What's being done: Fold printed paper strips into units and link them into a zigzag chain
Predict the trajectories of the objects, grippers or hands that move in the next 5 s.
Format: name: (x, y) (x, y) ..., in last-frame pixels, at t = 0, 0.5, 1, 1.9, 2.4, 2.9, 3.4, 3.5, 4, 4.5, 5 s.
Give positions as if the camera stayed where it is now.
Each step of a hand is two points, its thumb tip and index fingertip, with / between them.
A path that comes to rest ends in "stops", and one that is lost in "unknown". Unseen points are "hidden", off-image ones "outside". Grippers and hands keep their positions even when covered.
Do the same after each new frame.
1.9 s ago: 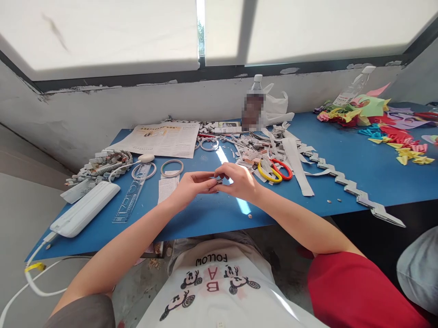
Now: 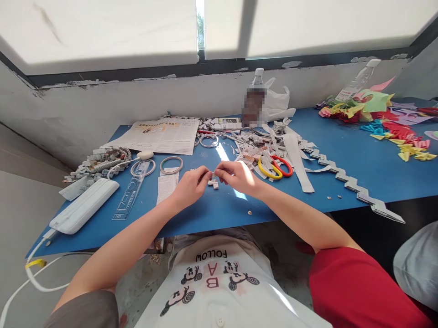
short zigzag paper chain: (210, 183) (210, 183) (209, 184) (194, 185) (201, 190) (208, 175) (209, 176) (209, 176) (212, 185) (209, 191) (212, 192)
small folded paper unit: (212, 174) (212, 170) (218, 162) (210, 167) (212, 168) (216, 171) (217, 174) (217, 174) (212, 167) (210, 170) (212, 172)
left hand: (212, 175)/(210, 183) (210, 170)/(212, 182) (211, 183)/(217, 179) (207, 167)/(207, 170) (212, 168)/(208, 170) (211, 179)/(211, 173) (209, 182)/(216, 181) (209, 182)/(216, 181) (211, 170)/(207, 170) (209, 166)/(207, 170) (214, 171)/(210, 174)
right hand: (215, 173)/(217, 178) (213, 174)/(214, 173) (217, 164)/(220, 164) (212, 173)/(211, 172) (213, 172)/(211, 174) (220, 175)/(214, 175) (221, 175)/(214, 175) (222, 174)/(215, 175) (216, 173)/(211, 167) (212, 176)/(213, 174) (213, 177)/(216, 179)

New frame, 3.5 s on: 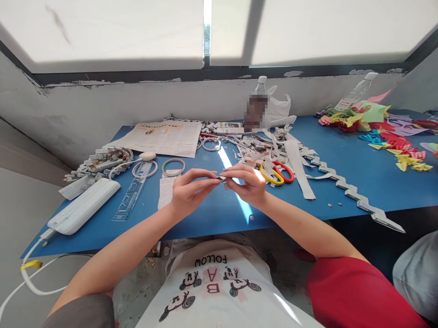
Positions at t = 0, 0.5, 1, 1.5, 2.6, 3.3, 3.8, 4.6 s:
short zigzag paper chain: (215, 179) (217, 188) (212, 195) (215, 196) (216, 195) (220, 192) stops
left hand: (214, 185)/(220, 185) (215, 174)/(210, 173) (213, 169)/(211, 173) (218, 174)/(213, 177) (213, 172)/(210, 171) (217, 174)/(212, 172) (220, 178)/(213, 174) (220, 179)/(214, 172)
right hand: (226, 178)/(219, 178) (220, 176)/(215, 170) (215, 179)/(217, 178) (216, 180)/(220, 183) (216, 178)/(218, 180) stops

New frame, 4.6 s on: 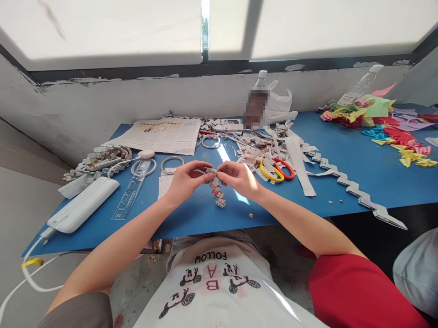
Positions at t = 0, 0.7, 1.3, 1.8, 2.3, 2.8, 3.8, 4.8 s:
short zigzag paper chain: (217, 190) (219, 191) (219, 190) (215, 185) (214, 181) (217, 180) (218, 185) (219, 189)
left hand: (218, 176)/(212, 169) (215, 172)/(213, 166) (216, 174)/(214, 167) (213, 176)/(215, 173) (211, 178)/(217, 176) (215, 181)/(218, 178) (216, 176)/(212, 177) (213, 170)/(211, 172)
right hand: (215, 174)/(216, 178) (217, 174)/(219, 171) (215, 174)/(216, 173) (219, 174)/(219, 171) (224, 176)/(222, 175) (226, 174)/(225, 172) (219, 177)/(217, 178) (216, 175)/(220, 172)

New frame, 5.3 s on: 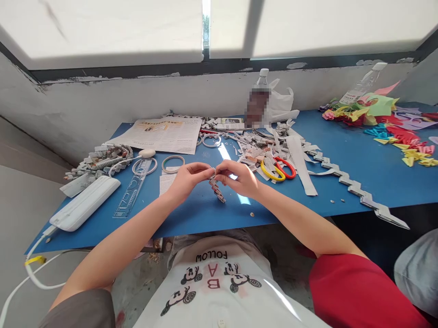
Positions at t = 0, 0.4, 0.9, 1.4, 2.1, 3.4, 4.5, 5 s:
short zigzag paper chain: (217, 189) (215, 191) (213, 191) (211, 191) (213, 193) (215, 196) (211, 200) (207, 201)
small folded paper unit: (215, 171) (214, 169) (213, 172) (212, 171) (213, 170) (213, 174) (215, 179) (215, 180)
right hand: (215, 179)/(216, 177) (215, 174)/(218, 174) (212, 178)/(218, 177) (214, 175)/(216, 175) (214, 171)/(217, 168) (216, 177)/(214, 171) (218, 185)/(217, 176) (218, 187)/(216, 179)

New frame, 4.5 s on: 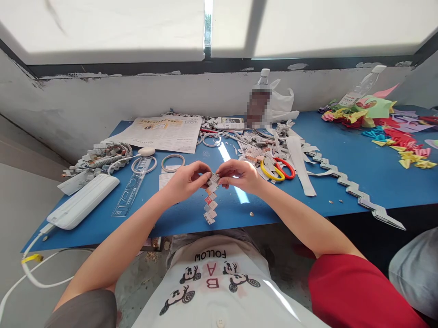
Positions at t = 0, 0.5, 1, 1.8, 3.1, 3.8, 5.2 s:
short zigzag paper chain: (211, 200) (207, 200) (201, 191) (201, 194) (201, 191) stops
left hand: (213, 176)/(210, 176) (213, 177)/(212, 178) (218, 175)/(215, 179) (219, 184)/(214, 190) (216, 177)/(213, 181) (215, 183)/(213, 189) (219, 175)/(216, 181)
right hand: (219, 184)/(217, 175) (218, 186)/(216, 178) (219, 182)/(220, 172) (217, 177)/(221, 181) stops

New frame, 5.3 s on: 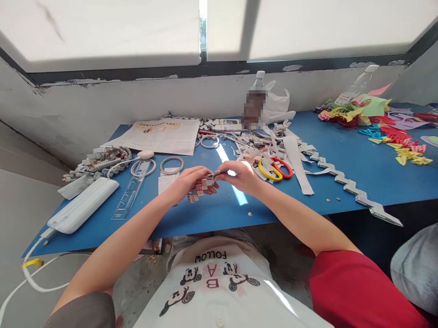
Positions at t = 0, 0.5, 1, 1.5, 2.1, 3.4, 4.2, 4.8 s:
short zigzag paper chain: (201, 190) (201, 190) (198, 193) (198, 196) (198, 195) (204, 179) (197, 195) (196, 200)
left hand: (212, 171)/(215, 180) (213, 174)/(209, 177) (213, 177)/(211, 176) (214, 178)/(213, 182) (218, 181)/(214, 187) (215, 177)/(213, 179) (218, 176)/(213, 180) (221, 182)/(214, 190)
right hand: (214, 178)/(218, 180) (218, 175)/(215, 175) (217, 176)/(215, 178) (216, 178)/(218, 180) (215, 177)/(215, 180) (211, 174)/(213, 174) stops

